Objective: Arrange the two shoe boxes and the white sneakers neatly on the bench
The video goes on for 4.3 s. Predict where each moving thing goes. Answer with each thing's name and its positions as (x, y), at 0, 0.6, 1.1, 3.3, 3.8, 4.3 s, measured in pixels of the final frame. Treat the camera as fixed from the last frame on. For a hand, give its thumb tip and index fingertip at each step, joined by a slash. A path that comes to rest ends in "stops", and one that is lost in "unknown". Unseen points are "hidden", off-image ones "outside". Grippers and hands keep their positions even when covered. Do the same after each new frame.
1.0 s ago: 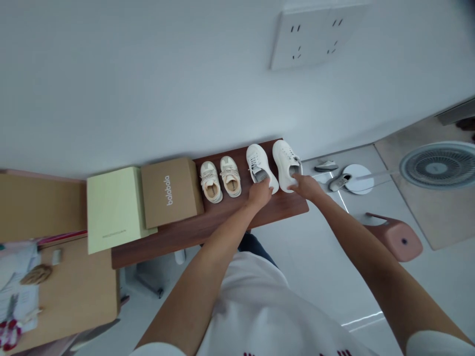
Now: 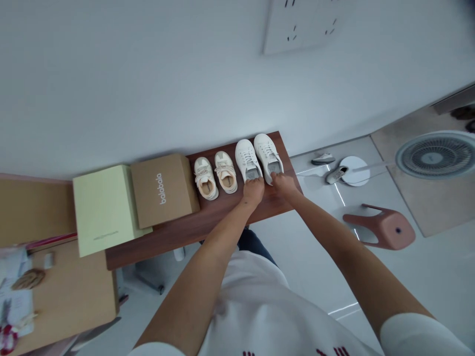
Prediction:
pale green shoe box: (105, 209) (105, 209) (105, 209) (90, 218) (103, 211) (103, 214)
left hand: (259, 185)/(260, 184) (258, 184)/(259, 183) (248, 190)/(252, 185) (78, 251)/(83, 238) (106, 245)/(91, 234) (144, 225)/(141, 216)
right hand: (275, 182)/(274, 181) (275, 181)/(273, 180) (263, 182)/(264, 177) (110, 236)/(127, 223) (166, 216)/(181, 201) (168, 224)/(180, 207)

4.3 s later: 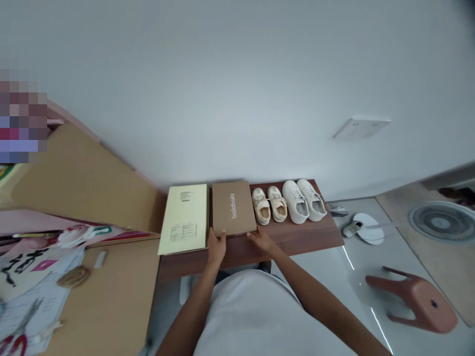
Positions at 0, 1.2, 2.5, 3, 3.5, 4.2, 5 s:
large white lace-up sneaker: (295, 202) (295, 202) (296, 199) (306, 205) stops
large white lace-up sneaker: (312, 200) (312, 200) (314, 196) (321, 201) stops
left hand: (222, 231)/(215, 223) (232, 216)/(222, 205) (311, 212)/(311, 212) (299, 217)/(296, 213) (307, 230)/(300, 225) (195, 251)/(193, 242) (156, 252)/(159, 239)
right hand: (245, 232)/(247, 222) (266, 217)/(265, 210) (319, 208)/(320, 209) (331, 215)/(328, 213) (334, 223)/(337, 217) (250, 242)/(244, 231) (225, 242)/(224, 224)

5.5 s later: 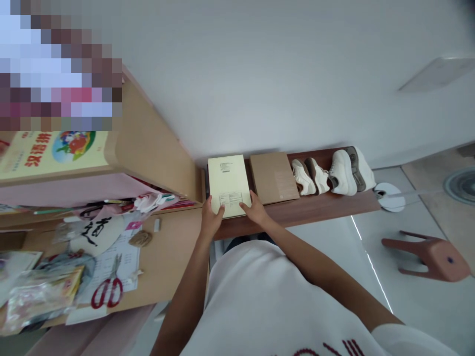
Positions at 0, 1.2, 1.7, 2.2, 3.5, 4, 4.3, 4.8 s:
left hand: (223, 206)/(212, 196) (222, 199)/(218, 197) (219, 197)/(219, 196) (210, 198)/(216, 198) (222, 204)/(212, 196) (225, 206)/(213, 199) unknown

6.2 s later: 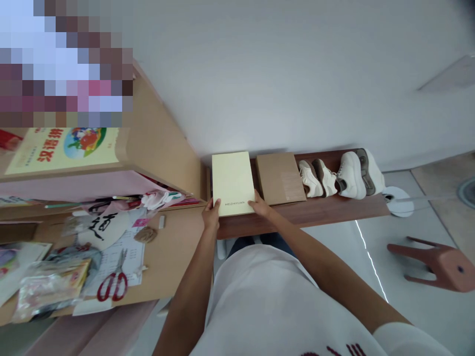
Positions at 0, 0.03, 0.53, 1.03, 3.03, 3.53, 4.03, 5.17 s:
left hand: (219, 200)/(215, 198) (220, 200)/(216, 198) (219, 199)/(215, 197) (260, 185)/(250, 178) (280, 186)/(271, 182) (280, 189)/(270, 181) (269, 190)/(265, 189) unknown
right hand: (248, 202)/(250, 184) (248, 202)/(250, 185) (248, 203)/(253, 189) (285, 187)/(291, 171) (297, 182)/(287, 178) unknown

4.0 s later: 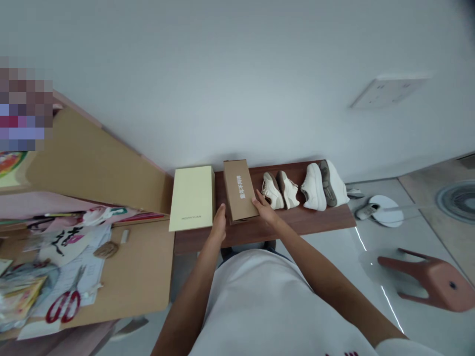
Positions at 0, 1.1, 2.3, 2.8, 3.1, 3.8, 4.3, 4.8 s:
small cream child's sneaker: (272, 192) (272, 192) (272, 192) (272, 191) (270, 190) (268, 184) (267, 180) (265, 181)
small cream child's sneaker: (289, 190) (289, 190) (289, 190) (288, 190) (286, 189) (289, 179) (282, 178) (281, 179)

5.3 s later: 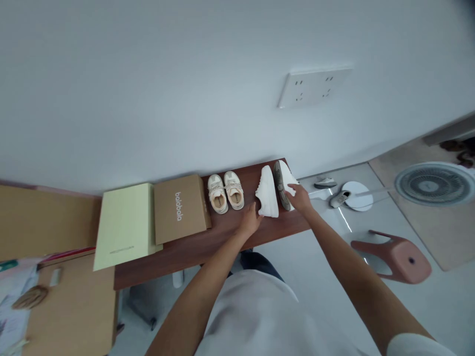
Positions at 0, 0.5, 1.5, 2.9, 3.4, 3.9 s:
large white lace-up sneaker: (267, 193) (270, 191) (265, 183) (264, 187) stops
left hand: (261, 216)/(256, 203) (270, 218)/(267, 215) (272, 204)/(274, 201) (240, 231)/(242, 232) (102, 278)/(111, 282) unknown
right hand: (285, 193)/(287, 188) (293, 209)/(296, 205) (287, 200)/(289, 198) (276, 212)/(276, 208) (196, 271)/(197, 261) (133, 245)/(151, 226)

